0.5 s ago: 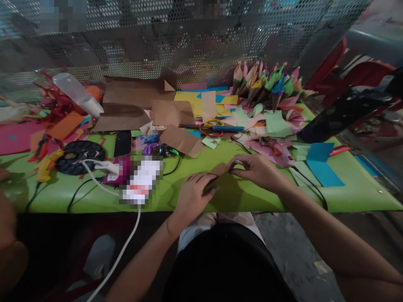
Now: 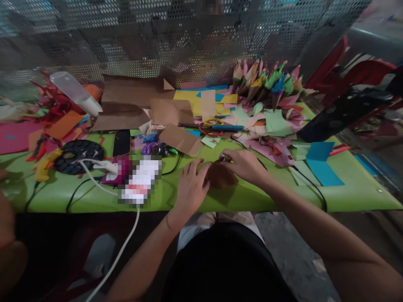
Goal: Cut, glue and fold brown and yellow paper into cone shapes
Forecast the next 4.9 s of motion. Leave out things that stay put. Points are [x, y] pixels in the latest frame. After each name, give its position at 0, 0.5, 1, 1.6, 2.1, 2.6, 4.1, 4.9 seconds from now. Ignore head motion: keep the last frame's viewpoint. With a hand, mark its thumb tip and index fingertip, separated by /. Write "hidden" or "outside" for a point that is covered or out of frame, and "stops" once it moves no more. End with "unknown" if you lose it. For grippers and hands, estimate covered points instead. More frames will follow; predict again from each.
small brown paper piece: [220, 175] [223, 176] [222, 175] [208, 158] [213, 172] [219, 177] stops
yellow pencil: [227, 158] [236, 164] [252, 165] [260, 169] [265, 171] [266, 163] [243, 160] [252, 163]
left hand: [206, 179]/[212, 166] [214, 192]/[220, 178] [211, 182]/[218, 174] [211, 165]/[208, 161] [203, 173]/[206, 162] [215, 197]/[223, 183] [221, 200]/[223, 183] [219, 199]/[223, 182]
right hand: [223, 162]/[221, 162] [230, 167]/[225, 166] [239, 166]/[234, 166] [223, 177]/[216, 165] [236, 173]/[225, 173] [300, 138]/[262, 152] [229, 160]/[231, 162] [238, 165]/[240, 169]

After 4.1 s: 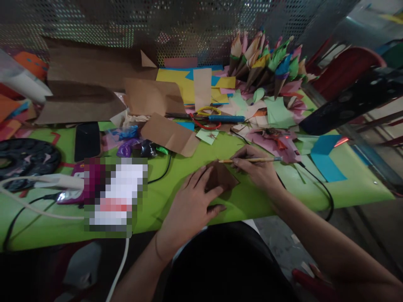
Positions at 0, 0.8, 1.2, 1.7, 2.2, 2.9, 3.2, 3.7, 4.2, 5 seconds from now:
yellow pencil: [251, 160] [261, 164] [267, 170] [262, 161] [247, 158] [253, 164] [261, 172] [272, 181] [250, 159] [256, 169]
left hand: [224, 208]/[225, 187] [221, 206]/[225, 186] [225, 207]/[226, 185] [224, 207]/[225, 185] [223, 207]/[225, 186] [224, 207]/[224, 186] [226, 207]/[225, 186] [224, 202]/[218, 184] [226, 205]/[217, 188] [224, 203]/[215, 187]
right hand: [233, 160]/[235, 163] [244, 166]/[247, 171] [249, 173]/[253, 177] [240, 163]/[239, 159] [228, 158]/[232, 161] [234, 166]/[237, 168] [241, 174]/[245, 177] [249, 182]/[254, 185] [228, 159]/[233, 162] [235, 171]/[239, 175]

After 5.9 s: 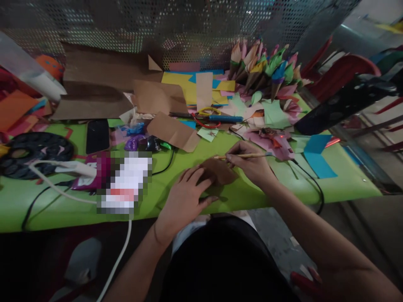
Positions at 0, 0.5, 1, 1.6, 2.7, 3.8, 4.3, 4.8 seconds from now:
yellow pencil: [244, 156] [243, 159] [260, 177] [236, 157] [241, 161] [255, 180] [231, 159] [239, 168]
left hand: [215, 196]/[214, 179] [215, 197]/[213, 181] [213, 196]/[214, 179] [213, 198]/[213, 181] [211, 197]/[208, 182] [206, 197]/[207, 182] [210, 199]/[207, 184] [210, 198]/[208, 182]
right hand: [226, 156]/[230, 158] [226, 160]/[230, 164] [239, 179]/[243, 182] [220, 157]/[224, 160] [225, 162]/[230, 165] [233, 182]/[240, 185] [216, 160]/[221, 162] [221, 169]/[227, 172]

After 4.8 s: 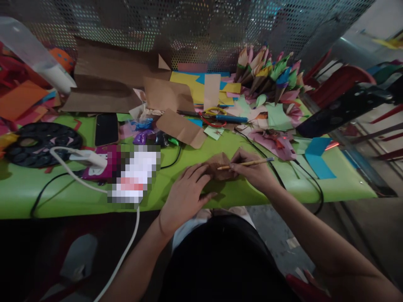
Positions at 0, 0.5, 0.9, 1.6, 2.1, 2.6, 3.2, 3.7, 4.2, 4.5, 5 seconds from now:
yellow pencil: [246, 164] [256, 167] [236, 157] [251, 177] [234, 159] [240, 168] [233, 160] [235, 166] [237, 163] [232, 163] [232, 164]
left hand: [215, 193]/[213, 178] [207, 195]/[212, 176] [212, 195]/[211, 178] [209, 191]/[208, 174] [210, 193]/[207, 176] [209, 192]/[207, 176] [210, 192]/[206, 177] [210, 192]/[206, 175] [219, 198]/[217, 181] stops
right hand: [228, 165]/[233, 167] [236, 169]/[240, 170] [220, 158]/[224, 160] [232, 179]/[238, 182] [217, 160]/[221, 161] [221, 170]/[227, 173] [215, 161]/[221, 163] [216, 168]/[223, 170] [221, 161]/[225, 165] [216, 163]/[218, 164] [217, 164]/[219, 165]

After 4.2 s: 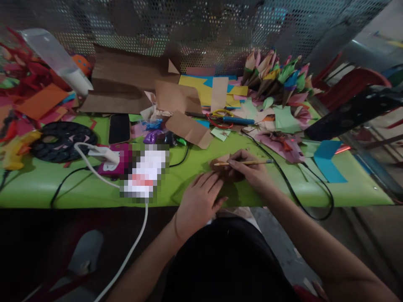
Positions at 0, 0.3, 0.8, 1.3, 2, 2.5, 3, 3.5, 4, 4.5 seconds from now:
yellow pencil: [244, 163] [239, 163] [239, 164] [260, 161] [262, 162] [239, 167] [253, 166] [264, 164] [245, 171] [241, 172]
right hand: [228, 161]/[231, 165] [223, 162]/[225, 164] [223, 163]/[225, 164] [243, 156]/[246, 160] [241, 157]/[245, 160] [222, 167]/[224, 169] [236, 164]/[238, 166] [247, 160]/[249, 164] [228, 171]/[228, 173] [225, 171]/[225, 173]

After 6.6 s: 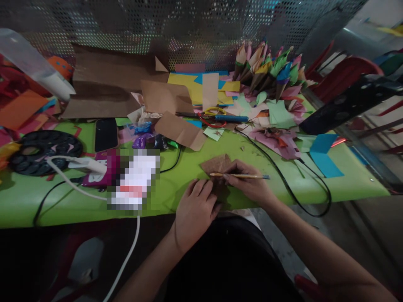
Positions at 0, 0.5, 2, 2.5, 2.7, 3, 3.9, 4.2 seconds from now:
yellow pencil: [240, 175] [261, 168] [271, 181] [241, 179] [241, 180] [254, 175] [247, 180] [246, 180]
left hand: [220, 202]/[219, 188] [219, 201]/[222, 182] [229, 206]/[224, 184] stops
right hand: [222, 176]/[225, 178] [243, 165]/[246, 167] [245, 172]/[246, 171] [224, 179]/[225, 181] [224, 179]/[226, 181] [237, 172]/[239, 174] [228, 179]/[230, 182] [229, 178]/[231, 182]

